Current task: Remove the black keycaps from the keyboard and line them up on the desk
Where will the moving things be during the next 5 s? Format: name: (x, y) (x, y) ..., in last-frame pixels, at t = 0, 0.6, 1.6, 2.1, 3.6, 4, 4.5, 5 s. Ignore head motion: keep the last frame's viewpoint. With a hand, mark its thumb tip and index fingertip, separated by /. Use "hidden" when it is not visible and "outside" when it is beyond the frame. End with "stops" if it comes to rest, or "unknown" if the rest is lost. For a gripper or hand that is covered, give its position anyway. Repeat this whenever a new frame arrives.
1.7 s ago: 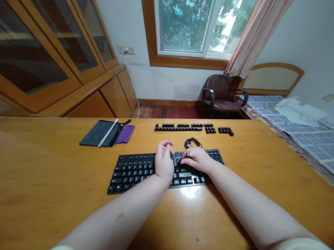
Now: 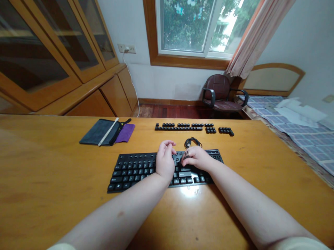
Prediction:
metal keycap puller: (185, 156) (187, 157) (187, 150) (186, 149) (194, 155) (187, 149) (190, 152) (191, 153)
right hand: (180, 165)/(182, 165) (180, 166)/(184, 164) (181, 159)/(186, 159) (180, 157)/(184, 159) (187, 165)/(186, 164) (180, 157)/(183, 159) (183, 156)/(187, 161) (185, 154)/(188, 160)

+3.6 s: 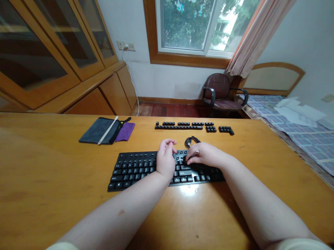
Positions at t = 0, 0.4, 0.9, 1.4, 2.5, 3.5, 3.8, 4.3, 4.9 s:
metal keycap puller: (194, 154) (187, 148) (190, 151) (191, 151) (203, 139) (202, 139) stops
wide black keycap: hidden hidden hidden (186, 160) (187, 146) (187, 147) (187, 148) stops
left hand: (171, 143)/(173, 142) (171, 143)/(173, 143) (172, 143)/(174, 143) (174, 143)/(176, 143) (187, 150)/(186, 145) (190, 151)/(186, 145) (191, 152)/(187, 146) (191, 153)/(188, 147) (190, 154)/(189, 150)
right hand: (187, 163)/(186, 163) (181, 155)/(184, 158) (184, 154)/(188, 159) (185, 153)/(188, 158) (199, 137)/(195, 141) (195, 140)/(191, 143) (194, 141)/(190, 144) (193, 143)/(190, 145) (194, 144)/(190, 145)

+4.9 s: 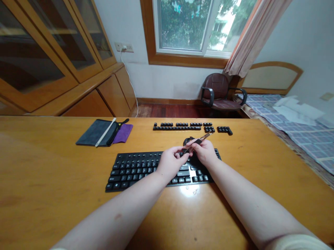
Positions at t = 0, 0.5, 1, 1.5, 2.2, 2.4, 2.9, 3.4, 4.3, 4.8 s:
metal keycap puller: (198, 142) (198, 139) (198, 140) (197, 141) (204, 136) (202, 131) (195, 147) (208, 130) (205, 132) (205, 132)
wide black keycap: (184, 151) (183, 147) (184, 147) (181, 147) (183, 147) (183, 146) (183, 146) (203, 130) (199, 132) (199, 132)
left hand: (188, 154)/(187, 151) (184, 150)/(185, 146) (182, 147)/(185, 144) (178, 146)/(182, 143) (181, 148)/(183, 144) (180, 148)/(181, 143) stops
right hand: (191, 144)/(188, 146) (192, 141)/(187, 145) (194, 142)/(189, 148) (200, 134)/(193, 146) (209, 128)/(203, 144) (200, 131)/(193, 136) (184, 150)/(183, 146) (205, 132)/(205, 129) (202, 133)/(202, 131) (202, 133)/(203, 133)

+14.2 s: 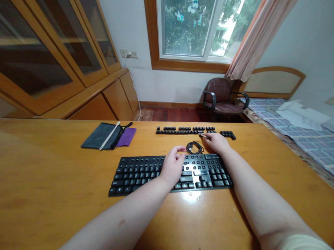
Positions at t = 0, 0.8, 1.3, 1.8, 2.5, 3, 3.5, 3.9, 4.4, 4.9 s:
metal keycap puller: (206, 136) (206, 138) (205, 138) (205, 138) (211, 129) (188, 150) (183, 160) (189, 158) (204, 139) (203, 140)
small black keycap: hidden hidden hidden hidden hidden hidden hidden (183, 167) (189, 150) (186, 150)
left hand: (184, 154)/(185, 150) (184, 154)/(185, 150) (184, 154)/(185, 150) (184, 154)/(185, 150) (183, 153)/(184, 149) (171, 150)/(173, 148) (172, 150)/(174, 149) (173, 150)/(175, 149) (187, 156)/(185, 146) (187, 154)/(186, 150)
right hand: (205, 138)/(202, 136) (203, 138)/(203, 131) (203, 138)/(203, 132) (203, 138)/(204, 131) (209, 130)/(208, 133) (179, 157)/(182, 159) (177, 172)/(180, 171) (181, 164)/(183, 168) (200, 136)/(195, 143) (196, 140)/(191, 145)

